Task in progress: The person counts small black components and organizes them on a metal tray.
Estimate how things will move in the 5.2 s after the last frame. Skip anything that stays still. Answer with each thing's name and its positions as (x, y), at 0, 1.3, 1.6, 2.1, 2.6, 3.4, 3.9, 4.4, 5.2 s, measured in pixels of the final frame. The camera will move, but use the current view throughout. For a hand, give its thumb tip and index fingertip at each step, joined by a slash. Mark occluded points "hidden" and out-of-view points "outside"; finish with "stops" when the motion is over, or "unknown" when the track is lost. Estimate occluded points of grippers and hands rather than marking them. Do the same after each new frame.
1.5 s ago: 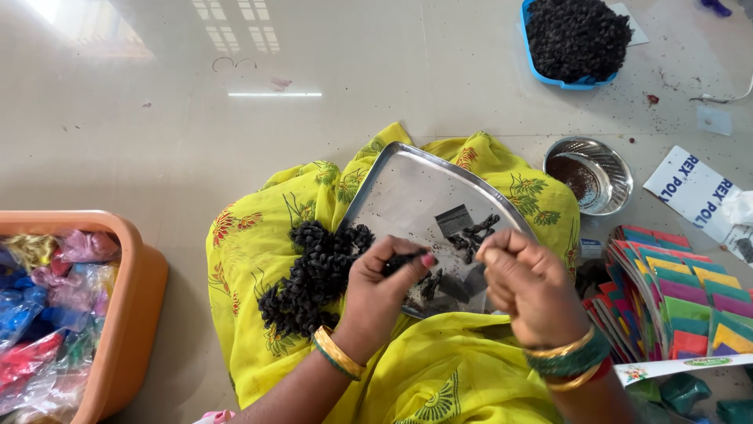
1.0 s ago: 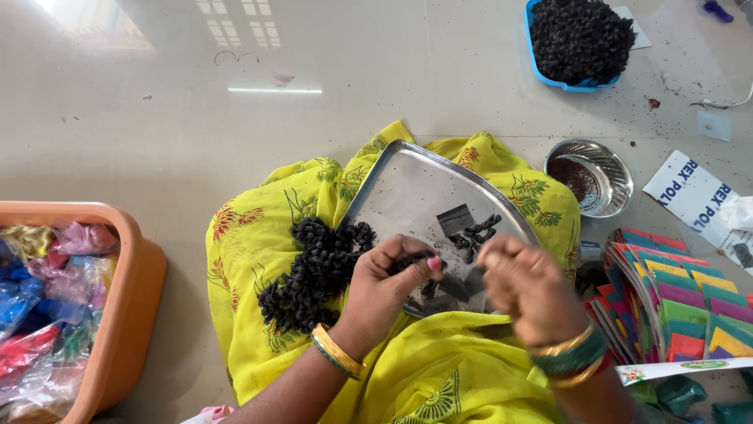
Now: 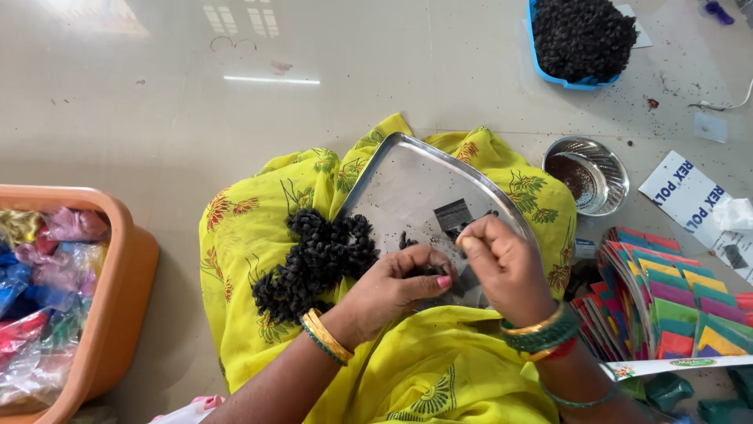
small black piece: hidden hidden hidden hidden hidden (413, 260) (468, 252) (424, 261) hidden
left hand: (446, 283)/(447, 277) (409, 244)/(411, 238) (402, 236)/(401, 224) (419, 252)/(413, 248) (404, 234)/(408, 234) (434, 337)/(429, 321) (418, 250)/(416, 254) (426, 272)/(420, 265) (438, 268)/(435, 262)
right hand: (466, 242)/(461, 245) (499, 283)/(501, 234) (509, 312)/(473, 289) (434, 290)/(439, 227) (654, 269)/(656, 266) (424, 269)/(420, 262) (472, 253)/(470, 240) (436, 259)/(433, 223) (473, 230)/(467, 233)

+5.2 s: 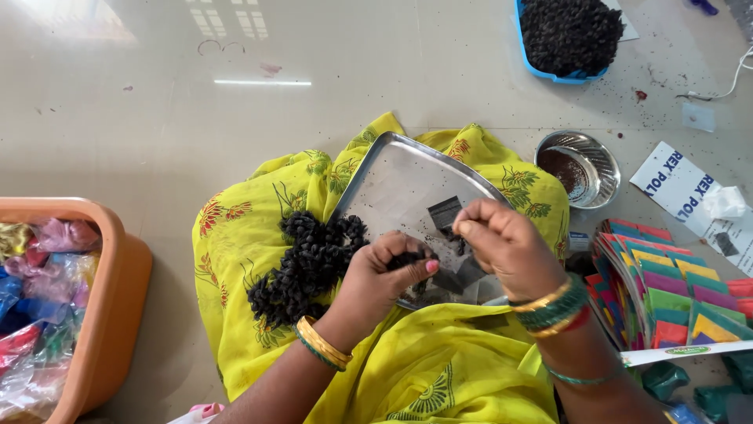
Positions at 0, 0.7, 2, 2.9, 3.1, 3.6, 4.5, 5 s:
black garland of tied pieces: (311, 265) (310, 265) (304, 263) (301, 265) (303, 262) (305, 264) (300, 257) (295, 259)
left hand: (433, 268)/(429, 262) (441, 283)/(440, 284) (399, 239)/(402, 233) (397, 245)/(397, 227) (405, 250)/(403, 246) (417, 302)/(416, 291) (404, 253)/(402, 249) (400, 246)/(397, 248)
right hand: (466, 229)/(460, 232) (489, 241)/(480, 242) (557, 243)/(602, 182) (434, 297)/(404, 271) (458, 291)/(442, 258) (588, 274)/(575, 249) (410, 261)/(408, 248) (469, 221)/(463, 210)

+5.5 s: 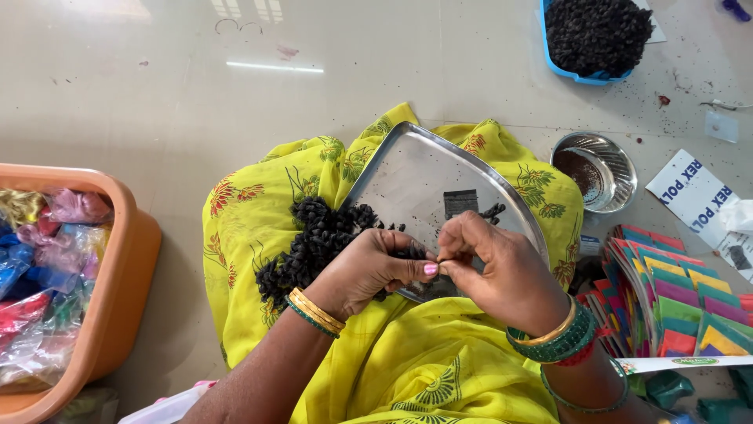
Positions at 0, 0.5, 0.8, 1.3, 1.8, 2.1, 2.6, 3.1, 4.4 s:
left hand: (432, 270)/(428, 266) (426, 242)/(425, 238) (432, 247)/(430, 242) (433, 247)/(435, 243) (441, 262)/(440, 254) (436, 261)/(425, 249) (424, 247)/(433, 241) (409, 233)/(412, 225) (422, 316)/(424, 309)
right hand: (443, 267)/(447, 245) (490, 254)/(483, 253) (439, 258)/(433, 258) (432, 286)/(427, 288) (559, 248)/(563, 203) (493, 290)/(500, 215) (461, 298)/(435, 269) (523, 336)/(495, 344) (618, 283)/(599, 256)

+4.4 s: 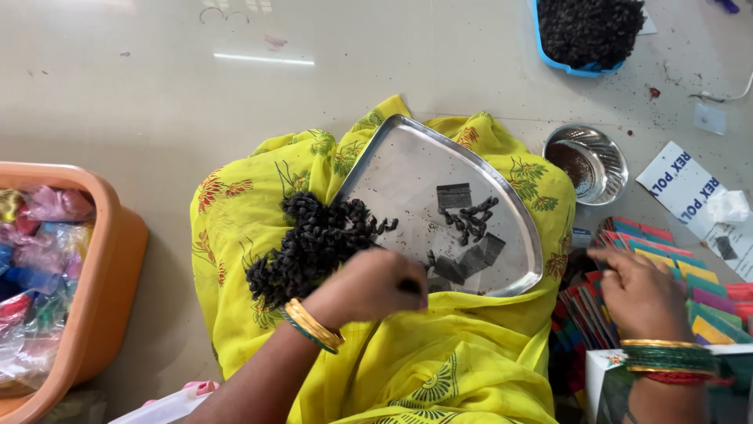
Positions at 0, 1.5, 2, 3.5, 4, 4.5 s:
left hand: (419, 308)/(421, 301) (429, 261)/(429, 255) (419, 239)/(417, 234) (444, 260)/(443, 258) (422, 241)/(412, 232) (408, 228)/(417, 211)
right hand: (613, 273)/(594, 246) (442, 256)/(443, 251) (466, 258)/(460, 261) (506, 231)/(496, 235) (501, 290)/(508, 215) (455, 275)/(425, 247)

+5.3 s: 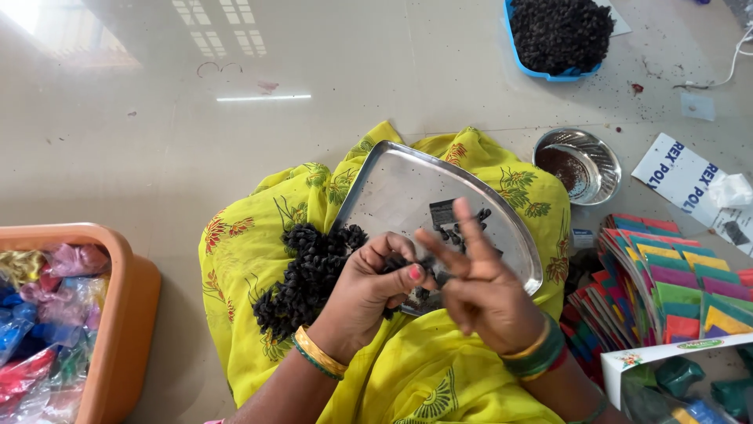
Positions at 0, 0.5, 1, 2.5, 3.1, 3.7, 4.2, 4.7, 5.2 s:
black garland of tied pieces: (311, 277) (306, 275) (302, 274) (309, 272) (298, 267) (301, 270) (305, 273) stops
small black piece: hidden hidden hidden (430, 240) (457, 232) (416, 267) hidden hidden hidden
left hand: (418, 269)/(408, 260) (406, 257)/(410, 242) (414, 280)/(411, 271) (441, 324)/(437, 310) (399, 246)/(394, 244) (421, 279)/(418, 273) (417, 266)/(414, 263) (435, 277)/(429, 265) (427, 268)/(425, 261)
right hand: (454, 285)/(460, 203) (455, 292)/(412, 265) (593, 268)/(564, 243) (438, 241)/(440, 234) (465, 229)/(458, 225) (428, 273)/(431, 262) (475, 244)/(468, 250) (449, 232)/(444, 236) (485, 222)/(479, 226)

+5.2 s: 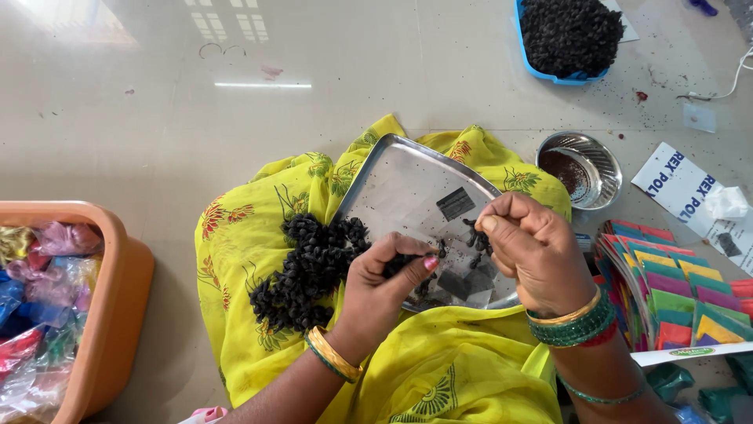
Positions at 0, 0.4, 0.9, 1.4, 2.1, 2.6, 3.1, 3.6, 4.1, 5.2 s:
left hand: (432, 265)/(430, 258) (428, 264)/(427, 257) (413, 253)/(404, 241) (413, 250)/(400, 247) (404, 246)/(406, 242) (422, 264)/(422, 250) (412, 253)/(423, 238) (422, 270)/(423, 268) (449, 341)/(447, 332) (427, 269)/(425, 264)
right hand: (492, 222)/(486, 225) (442, 258)/(440, 264) (509, 282)/(482, 258) (433, 301)/(428, 228) (523, 265)/(487, 240) (501, 281)/(509, 203) (444, 297)/(419, 270) (653, 286)/(665, 250) (524, 260)/(506, 248) (450, 268)/(440, 257)

